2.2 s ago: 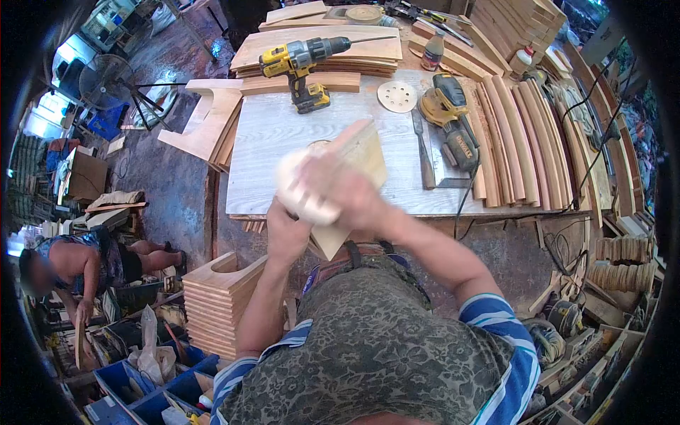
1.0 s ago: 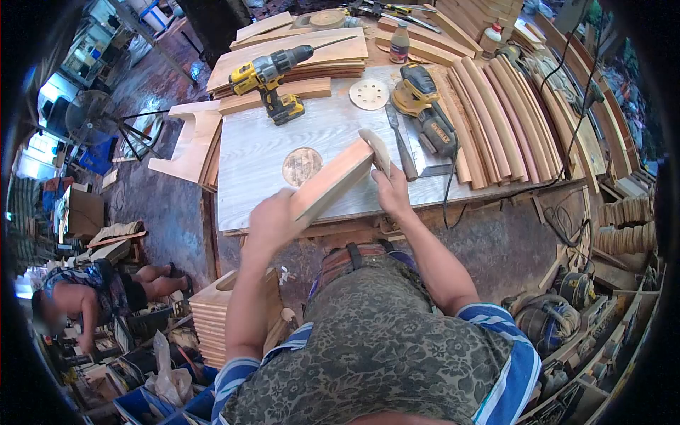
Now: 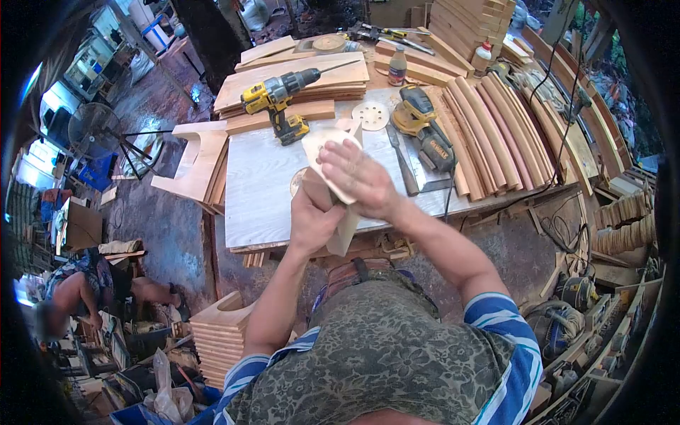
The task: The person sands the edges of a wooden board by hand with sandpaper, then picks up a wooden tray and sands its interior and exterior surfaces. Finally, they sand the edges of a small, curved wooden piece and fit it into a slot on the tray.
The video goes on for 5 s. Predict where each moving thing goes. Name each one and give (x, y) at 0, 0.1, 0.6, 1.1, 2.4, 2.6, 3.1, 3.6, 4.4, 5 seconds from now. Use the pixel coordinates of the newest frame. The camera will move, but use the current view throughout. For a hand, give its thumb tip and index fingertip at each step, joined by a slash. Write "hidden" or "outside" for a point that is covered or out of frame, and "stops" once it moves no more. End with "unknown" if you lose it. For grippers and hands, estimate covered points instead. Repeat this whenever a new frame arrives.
wooden tray with handle slots: (340, 197) (336, 187) (335, 194) (332, 194) (346, 190) (339, 177) (327, 188) (325, 184) stops
round sandpaper disc: (331, 163) (344, 128) (321, 159) (317, 161) (337, 152) (378, 116) (398, 159) (370, 134) stops
left hand: (346, 199)/(331, 169) (341, 199)/(327, 172) (338, 188)/(319, 161) (332, 183)/(311, 157) (353, 193)/(340, 164) (339, 195)/(325, 165) (317, 196)/(310, 158) (346, 179)/(333, 149) (348, 178)/(334, 145) (348, 174)/(332, 141)
right hand: (340, 177)/(325, 156) (350, 151)/(332, 128) (338, 175)/(316, 158) (330, 181)/(308, 161) (354, 171)/(332, 150) (392, 130)/(372, 110) (396, 179)/(392, 160) (368, 157)/(352, 134) (363, 153)/(349, 132) (363, 155)/(350, 133)

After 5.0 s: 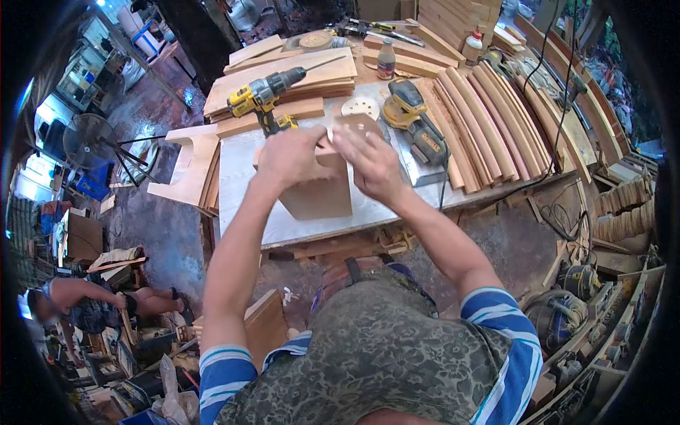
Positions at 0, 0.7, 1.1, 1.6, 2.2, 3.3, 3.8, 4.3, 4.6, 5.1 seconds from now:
wooden tray with handle slots: (312, 183) (309, 176) (309, 175) (309, 175) (311, 174) (310, 184) (314, 201) (331, 217) (332, 201) (337, 197)
round sandpaper disc: (356, 134) (369, 127) (357, 126) (356, 118) (366, 120) (372, 136) (359, 159) (362, 188) (365, 198) (365, 199)
left hand: (335, 174)/(318, 141) (334, 165)/(319, 131) (333, 163)/(319, 128) (334, 164)/(320, 129) (335, 165)/(322, 128) (336, 185)/(319, 151) (337, 213)/(320, 185) (338, 223)/(328, 208) (342, 226)/(337, 209) (338, 227)/(336, 216)
right hand: (349, 153)/(334, 132) (361, 148)/(346, 129) (355, 146)/(333, 130) (359, 138)/(334, 125) (359, 142)/(342, 125) (371, 160)/(352, 139) (361, 181)/(342, 164) (366, 210)/(349, 188) (371, 216)/(352, 200) (367, 220)/(351, 200)

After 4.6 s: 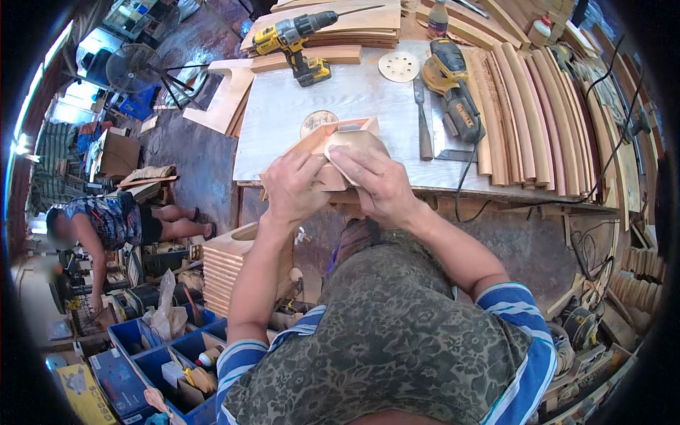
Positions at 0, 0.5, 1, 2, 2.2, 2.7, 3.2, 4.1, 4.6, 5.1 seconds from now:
wooden tray with handle slots: (324, 151) (332, 148) (357, 143) (333, 153) (331, 145) (339, 139) (329, 136) (342, 126) stops
round sandpaper disc: (356, 155) (356, 155) (369, 123) (402, 117) (446, 110) (418, 159) (418, 128) (410, 95) (406, 101) (409, 109)
left hand: (331, 179)/(327, 160) (327, 179)/(325, 167) (349, 168)/(334, 149) (318, 181)/(318, 166) (302, 186)/(299, 168) (347, 150)/(344, 122) (369, 155)/(364, 128) (376, 138)/(372, 107) (377, 142)/(371, 109) (377, 138)/(370, 103)
right hand: (360, 176)/(338, 153) (355, 179)/(335, 153) (359, 160)/(341, 133) (394, 137)/(383, 116) (436, 129)/(427, 108) (418, 169)/(413, 146) (410, 145)/(399, 119) (399, 116)/(393, 95) (400, 121)/(388, 101) (400, 130)/(392, 105)

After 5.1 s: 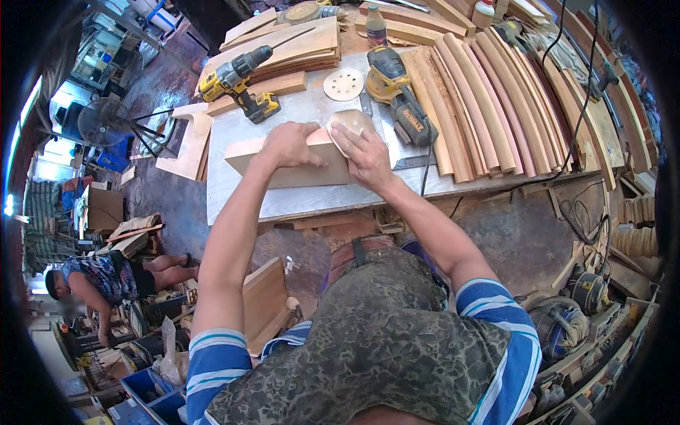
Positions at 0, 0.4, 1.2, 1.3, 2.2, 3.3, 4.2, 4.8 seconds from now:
wooden tray with handle slots: (293, 160) (294, 160) (293, 161) (294, 161) (309, 152) (279, 200) (259, 184) (273, 158)
round sandpaper disc: (350, 130) (352, 119) (349, 118) (352, 119) (341, 98) (328, 185) (325, 159) (301, 95)
left hand: (324, 164)/(314, 131) (326, 163)/(315, 132) (325, 167)/(315, 137) (325, 166)/(315, 136) (301, 185)/(284, 168) (296, 226)/(291, 220) (245, 201)/(239, 169) (286, 151)/(269, 114)
right hand: (346, 152)/(331, 130) (344, 141)/(332, 120) (348, 138)/(328, 124) (349, 136)/(330, 121) (361, 132)/(315, 104) (337, 205)/(308, 182) (344, 177)/(314, 152) (304, 118)/(278, 99)

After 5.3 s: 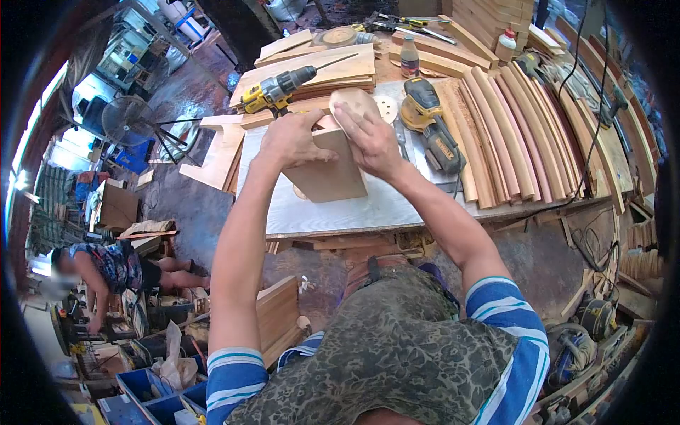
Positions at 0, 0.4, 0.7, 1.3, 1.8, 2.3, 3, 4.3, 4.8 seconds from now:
wooden tray with handle slots: (323, 164) (327, 162) (326, 161) (324, 161) (323, 162) (322, 164) (319, 162) (324, 163) (321, 185)
round sandpaper disc: (354, 110) (357, 109) (360, 109) (358, 108) (366, 100) (349, 112) (398, 106) (356, 119) (392, 141)
left hand: (335, 160)/(318, 123) (334, 155)/(320, 118) (334, 155)/(319, 120) (331, 155)/(317, 118) (330, 156)/(321, 119) (330, 154)/(320, 120) (332, 155)/(315, 125) (334, 157)/(319, 120) (300, 203)/(281, 186)
right hand: (349, 138)/(336, 114) (350, 132)/(336, 115) (355, 142)/(339, 120) (358, 134)/(333, 121) (365, 122)/(338, 107) (349, 139)/(328, 123) (398, 129)/(373, 111) (348, 142)/(336, 120) (394, 154)/(377, 131)

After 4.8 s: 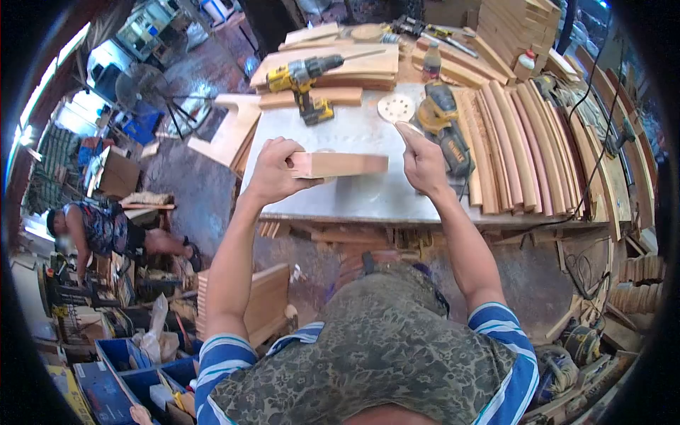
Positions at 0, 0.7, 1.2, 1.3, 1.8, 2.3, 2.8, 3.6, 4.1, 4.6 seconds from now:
wooden tray with handle slots: (338, 166) (301, 195) (296, 191) (302, 183) (298, 193) (288, 184) (297, 176) (334, 179) (335, 176) (338, 175)
round sandpaper disc: (410, 134) (331, 173) (313, 179) (278, 207) (311, 171) (395, 177) (408, 210) (398, 156) (400, 164) (400, 155)
left hand: (315, 181)/(299, 161) (296, 228)/(295, 217) (282, 223)/(284, 215) (280, 219)/(282, 210) (280, 229)/(280, 220) (258, 214)/(249, 194) (329, 174)/(322, 146) (370, 194)/(374, 160) (372, 189)/(374, 159) (375, 189)/(373, 158)
right hand: (411, 147)/(398, 123) (341, 197)/(315, 181) (319, 203)/(297, 188) (295, 227)/(263, 212) (320, 186)/(299, 176) (398, 183)/(397, 177) (404, 218)/(403, 203) (397, 179)/(390, 145) (395, 181)/(390, 150) (399, 172)/(387, 146)

